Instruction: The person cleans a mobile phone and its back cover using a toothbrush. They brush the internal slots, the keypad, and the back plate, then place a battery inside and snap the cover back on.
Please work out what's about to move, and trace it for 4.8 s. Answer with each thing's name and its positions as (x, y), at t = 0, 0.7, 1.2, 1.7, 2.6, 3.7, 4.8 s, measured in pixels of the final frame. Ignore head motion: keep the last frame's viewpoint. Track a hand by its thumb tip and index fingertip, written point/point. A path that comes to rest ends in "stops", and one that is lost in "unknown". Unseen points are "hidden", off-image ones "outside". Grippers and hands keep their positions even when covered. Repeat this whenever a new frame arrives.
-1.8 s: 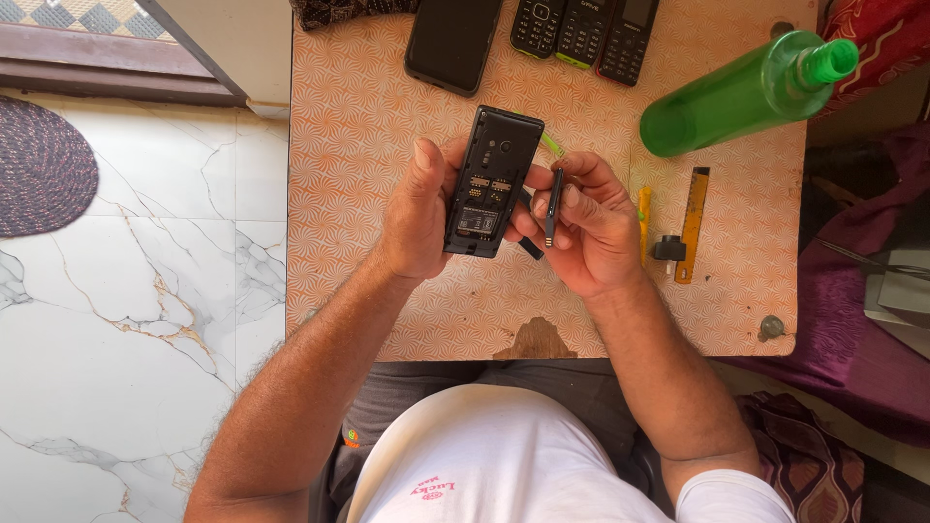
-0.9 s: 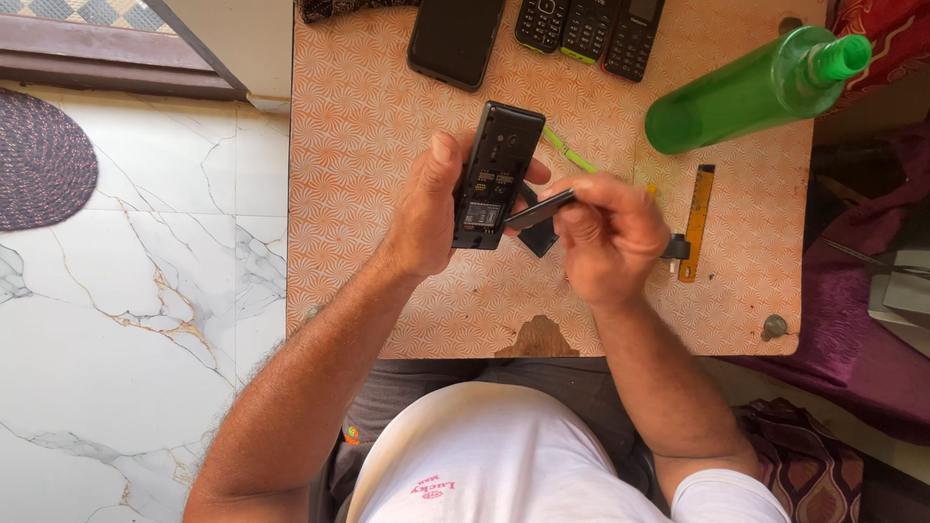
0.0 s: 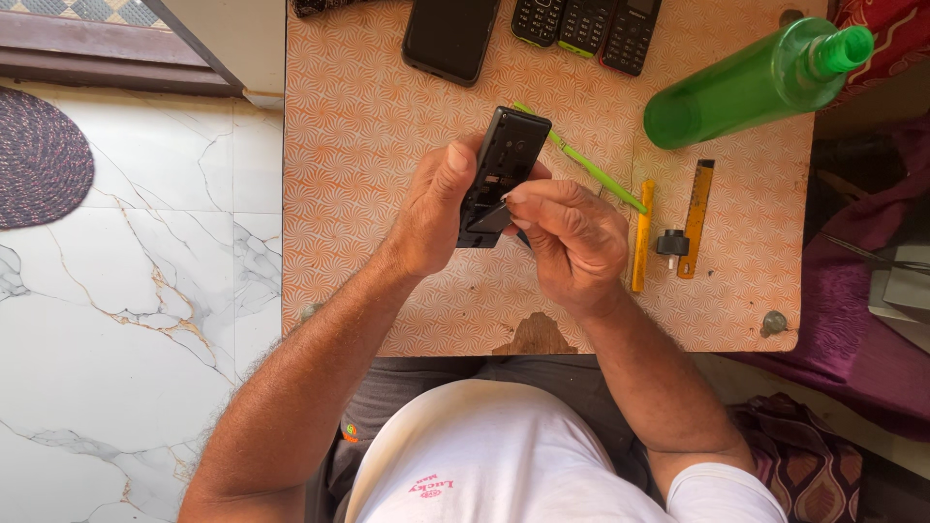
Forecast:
black keypad phone: (503, 174) (504, 178) (500, 176) (428, 140) (447, 150) (484, 164) (504, 166)
flat black phone battery: (491, 215) (494, 207) (494, 209) (440, 168) (451, 173) hidden hidden
black phone back cover: (523, 240) (523, 240) (523, 240) (515, 202) (547, 170) (508, 162) (522, 166)
left hand: (453, 153)/(529, 170) (462, 140)/(517, 169) (513, 188)/(528, 154) (446, 128)/(450, 107) (435, 117)/(463, 112) (402, 127)/(504, 120) (447, 150)/(524, 123)
right hand: (514, 216)/(513, 204) (493, 213)/(513, 189) (520, 210)/(567, 149) (509, 219)/(539, 177) (550, 177)/(535, 136) (495, 213)/(522, 143) (478, 214)/(527, 146)

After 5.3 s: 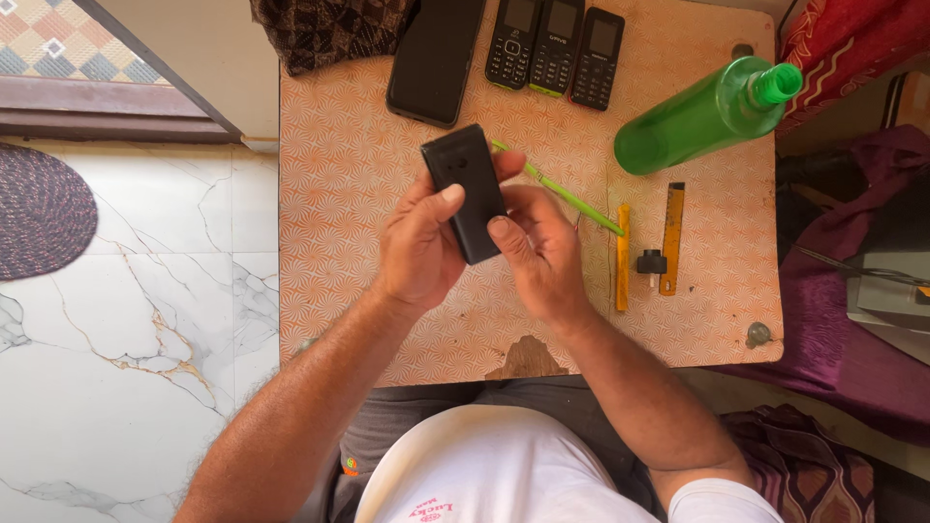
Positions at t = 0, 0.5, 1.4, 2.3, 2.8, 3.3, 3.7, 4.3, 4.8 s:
black keypad phone: (469, 195) (480, 190) (492, 211) (518, 206) (529, 207) (527, 209) (502, 205) (527, 229) (535, 183)
black phone back cover: (469, 195) (482, 194) (492, 218) (518, 214) (529, 216) (526, 218) (526, 224) (527, 232) (535, 183)
left hand: (455, 192)/(475, 141) (468, 191)/(456, 151) (464, 209)/(474, 190) (499, 234)/(502, 183) (504, 237)/(511, 198) (505, 232)/(509, 199) (467, 179)/(479, 169) (492, 188)/(516, 210) (479, 185)/(487, 181)
right hand: (500, 225)/(497, 198) (509, 218)/(514, 203) (522, 236)/(524, 211) (588, 227)/(560, 194) (579, 235)/(562, 203) (576, 236)/(558, 212) (547, 249)/(570, 176) (542, 240)/(558, 210) (595, 184)/(591, 164)

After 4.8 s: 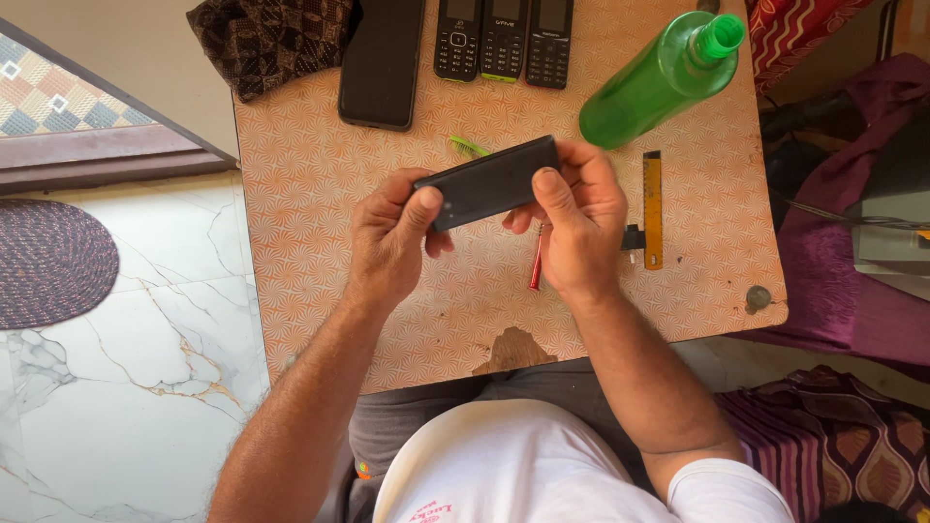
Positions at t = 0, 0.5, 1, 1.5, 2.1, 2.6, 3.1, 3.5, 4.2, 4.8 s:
black keypad phone: (488, 183) (450, 194) (414, 208) (415, 199) (401, 207) (479, 149) (526, 148) (449, 242) (449, 238) (488, 224)
black phone back cover: (488, 183) (457, 193) hidden hidden hidden hidden hidden hidden hidden hidden
small red screwdriver: (539, 254) (539, 254) (539, 254) (539, 254) (539, 254) (539, 254) (539, 254) (539, 254) (510, 235) (544, 225)
green toothbrush: (474, 148) (474, 148) (474, 148) (474, 148) (474, 148) (474, 148) (474, 148) (474, 148) (474, 148) (530, 190)
left hand: (430, 194)/(445, 187) (386, 174)/(421, 170) (410, 191)/(415, 140) (418, 183)/(430, 182) (380, 172)/(405, 171) (437, 190)/(430, 182) (430, 190)/(425, 186) (434, 199)/(426, 184) (447, 209)/(424, 181) (470, 233)/(448, 189)
right hand: (545, 176)/(543, 155) (508, 200)/(503, 174) (446, 248)/(457, 185) (456, 232)/(448, 231) (449, 243)/(438, 229) (510, 180)/(496, 179) (556, 164)/(550, 168) (483, 256)/(486, 238) (532, 228)/(525, 202) (530, 234)/(545, 209)

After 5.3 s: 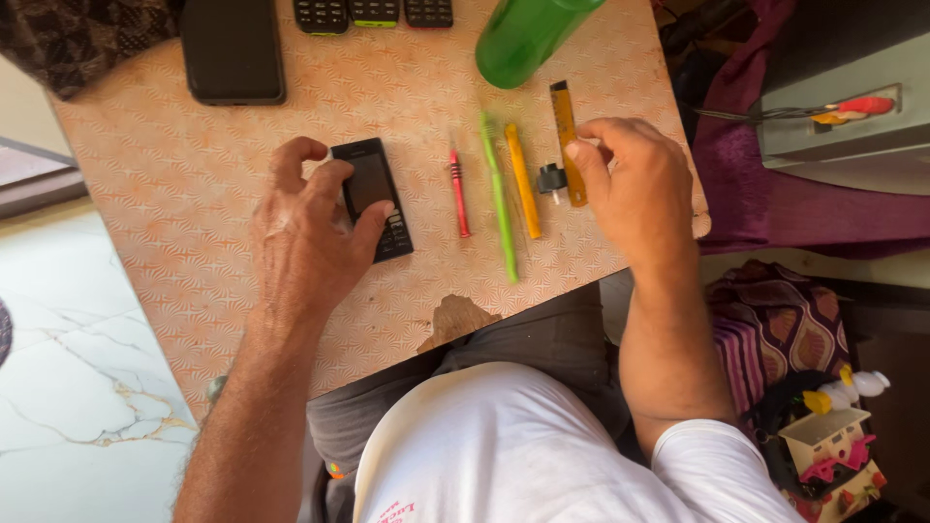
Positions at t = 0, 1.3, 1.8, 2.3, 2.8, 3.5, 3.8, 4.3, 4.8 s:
black bottle cap with white nozzle: (551, 180) (551, 180) (535, 157) outside outside outside hidden hidden hidden
left hand: (383, 211)/(346, 177) (374, 203)/(339, 175) (420, 198)/(405, 167) (521, 109)/outside (543, 51)/outside (548, 28)/outside (554, 32)/outside (546, 19)/outside (160, 305)/(99, 295)
right hand: (569, 142)/(580, 130) (552, 150)/(565, 120) (529, 171)/(524, 144) (644, 16)/outside outside outside outside (548, 32)/outside (658, 200)/(664, 183)

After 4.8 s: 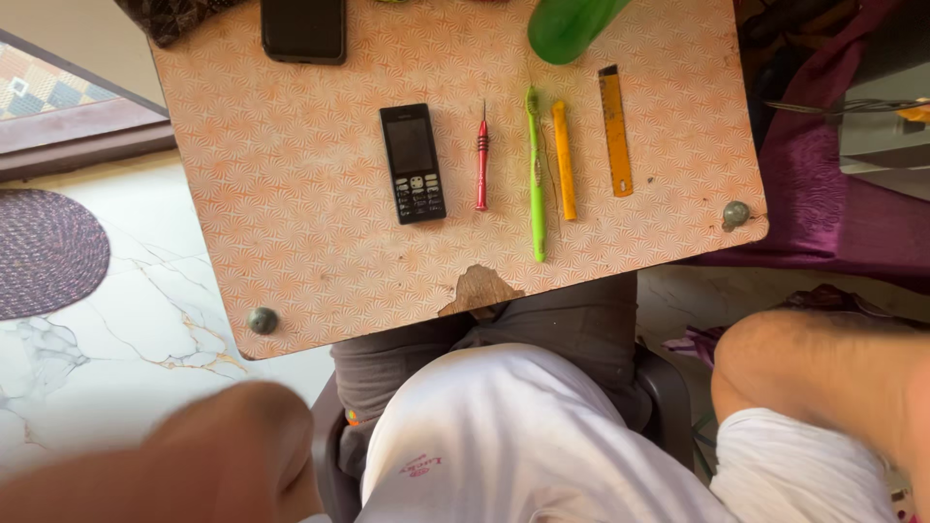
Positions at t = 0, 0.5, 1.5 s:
left hand: (232, 201)/(187, 180) (223, 353)/(208, 337) (278, 467)/(283, 455)
right hand: (730, 183)/(743, 167) (715, 222)/(718, 205) (675, 289)/(676, 271)

